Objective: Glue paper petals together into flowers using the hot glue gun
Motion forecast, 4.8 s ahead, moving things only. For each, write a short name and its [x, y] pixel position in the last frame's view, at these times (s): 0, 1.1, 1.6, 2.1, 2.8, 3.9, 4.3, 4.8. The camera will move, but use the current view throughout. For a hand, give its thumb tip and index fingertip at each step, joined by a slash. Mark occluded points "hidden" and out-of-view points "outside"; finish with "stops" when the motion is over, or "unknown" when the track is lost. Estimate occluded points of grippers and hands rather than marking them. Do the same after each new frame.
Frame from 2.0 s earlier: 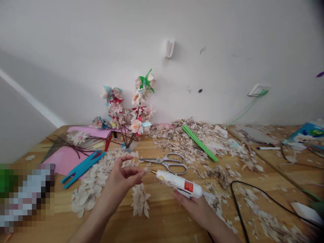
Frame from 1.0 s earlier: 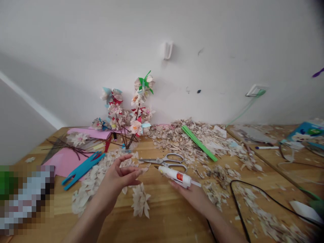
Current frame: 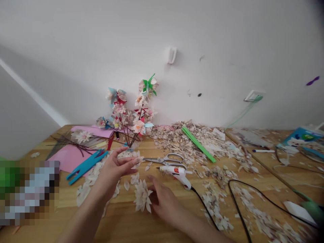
white layered paper flower: [143, 196] [164, 185] [163, 185] [162, 183] [161, 184] [161, 182] [161, 183] [165, 181]
left hand: [139, 159]/[129, 148] [154, 180]/[146, 162] [155, 182]/[147, 163] [150, 171]/[147, 162] [150, 174]/[147, 163] [149, 173]/[145, 161] [149, 173]/[144, 162] [158, 185]/[142, 155]
right hand: [154, 201]/[146, 177] [162, 182]/[171, 169] [162, 182]/[170, 170] [161, 184]/[171, 171] [163, 188]/[169, 173] [163, 185]/[170, 174] [162, 185]/[169, 173] [159, 189]/[164, 175]

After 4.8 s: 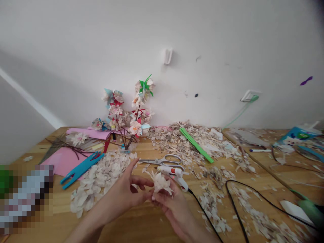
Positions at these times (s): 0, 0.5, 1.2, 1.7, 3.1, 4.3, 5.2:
white hot glue gun: [173, 172] [173, 172] [173, 172] [173, 172] [168, 173] stops
white layered paper flower: [161, 184] [158, 192] [147, 195] [140, 205] stops
left hand: [153, 188]/[138, 158] [158, 195]/[136, 153] [125, 172]/[123, 152] [106, 164]/[103, 173] [97, 195]/[113, 178] [105, 175]/[104, 160] [103, 180]/[102, 167]
right hand: [154, 193]/[160, 178] [149, 201]/[160, 177] [150, 201]/[154, 178] [152, 206]/[145, 183] [171, 180]/[174, 171] [168, 181]/[166, 177] [167, 181]/[166, 177]

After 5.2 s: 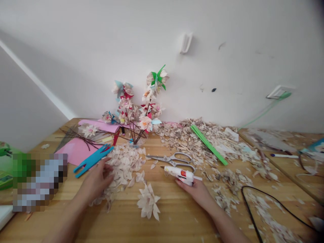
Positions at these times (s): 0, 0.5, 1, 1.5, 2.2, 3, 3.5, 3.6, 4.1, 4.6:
white hot glue gun: [180, 174] [180, 174] [179, 174] [180, 174] [180, 174] [178, 175] [178, 176] [179, 176] [179, 176] [188, 190]
white paper petal: hidden hidden hidden hidden hidden hidden [121, 154] [124, 156] [132, 160] [152, 172]
left hand: [112, 172]/[111, 159] [113, 171]/[110, 158] [116, 176]/[115, 163] [113, 174]/[113, 162] [116, 167]/[111, 161] [123, 158]/[126, 151] [123, 153]/[119, 150] [127, 154]/[121, 151] [136, 158]/[125, 156] [151, 168]/[136, 166]
right hand: [177, 180]/[175, 175] [178, 181]/[175, 176] [177, 181]/[175, 176] [177, 181]/[175, 176] [177, 181]/[175, 176] [177, 181]/[175, 178] [177, 183]/[174, 176] [177, 182]/[174, 176] [178, 182]/[175, 177] [179, 196]/[178, 193]

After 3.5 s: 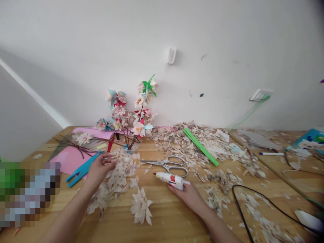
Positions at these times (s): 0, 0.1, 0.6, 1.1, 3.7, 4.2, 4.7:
white hot glue gun: [171, 179] [171, 179] [171, 179] [177, 191] [174, 192] stops
white paper petal: [115, 161] [118, 162] [126, 165] [144, 177] stops
left hand: [117, 159]/[113, 156] [120, 160]/[114, 157] [129, 163]/[119, 162] [143, 172]/[129, 171] [143, 175]/[130, 174] stops
right hand: [170, 186]/[168, 180] [170, 186]/[168, 180] [170, 185]/[168, 180] [170, 198]/[170, 195] [168, 197]/[172, 201] unknown

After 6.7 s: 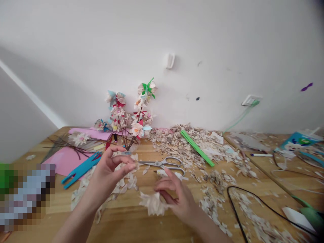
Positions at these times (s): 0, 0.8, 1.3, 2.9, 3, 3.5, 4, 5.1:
white layered paper flower: [154, 203] [160, 211] [162, 210] [156, 204] [155, 205] [155, 201] [153, 198] [142, 204]
white paper petal: [137, 165] [155, 200] hidden hidden hidden hidden hidden hidden
left hand: [135, 163]/[124, 152] [154, 198]/[156, 182] [154, 201]/[159, 173] [144, 176]/[149, 166] [145, 176]/[150, 166] [142, 173]/[143, 160] [138, 165]/[138, 157] [121, 168]/[117, 168]
right hand: [162, 193]/[165, 169] [171, 197]/[162, 187] [169, 197]/[175, 180] [155, 197]/[161, 179] [155, 199]/[160, 180] [155, 196]/[163, 178] [154, 194]/[161, 177] [166, 211]/[151, 180]

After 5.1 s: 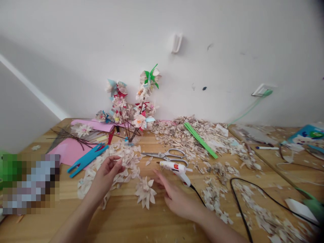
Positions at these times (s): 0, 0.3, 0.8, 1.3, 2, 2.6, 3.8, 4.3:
white hot glue gun: [175, 168] [175, 168] [174, 168] [174, 167] [175, 167] [175, 167] [181, 159] [177, 155]
white paper petal: hidden hidden hidden hidden hidden hidden [129, 162] [157, 172]
left hand: [124, 159]/[120, 159] [116, 159]/[112, 154] [111, 171]/[119, 158] [103, 178]/[116, 169] [109, 173]/[118, 159] [113, 163]/[113, 150] [132, 161]/[122, 151] [155, 165]/[149, 159]
right hand: [169, 200]/[154, 171] [176, 198]/[165, 182] [177, 180]/[177, 166] [172, 173]/[171, 171] [173, 173]/[171, 169] [173, 173]/[171, 170] [174, 166]/[172, 164] [162, 173]/[166, 163]

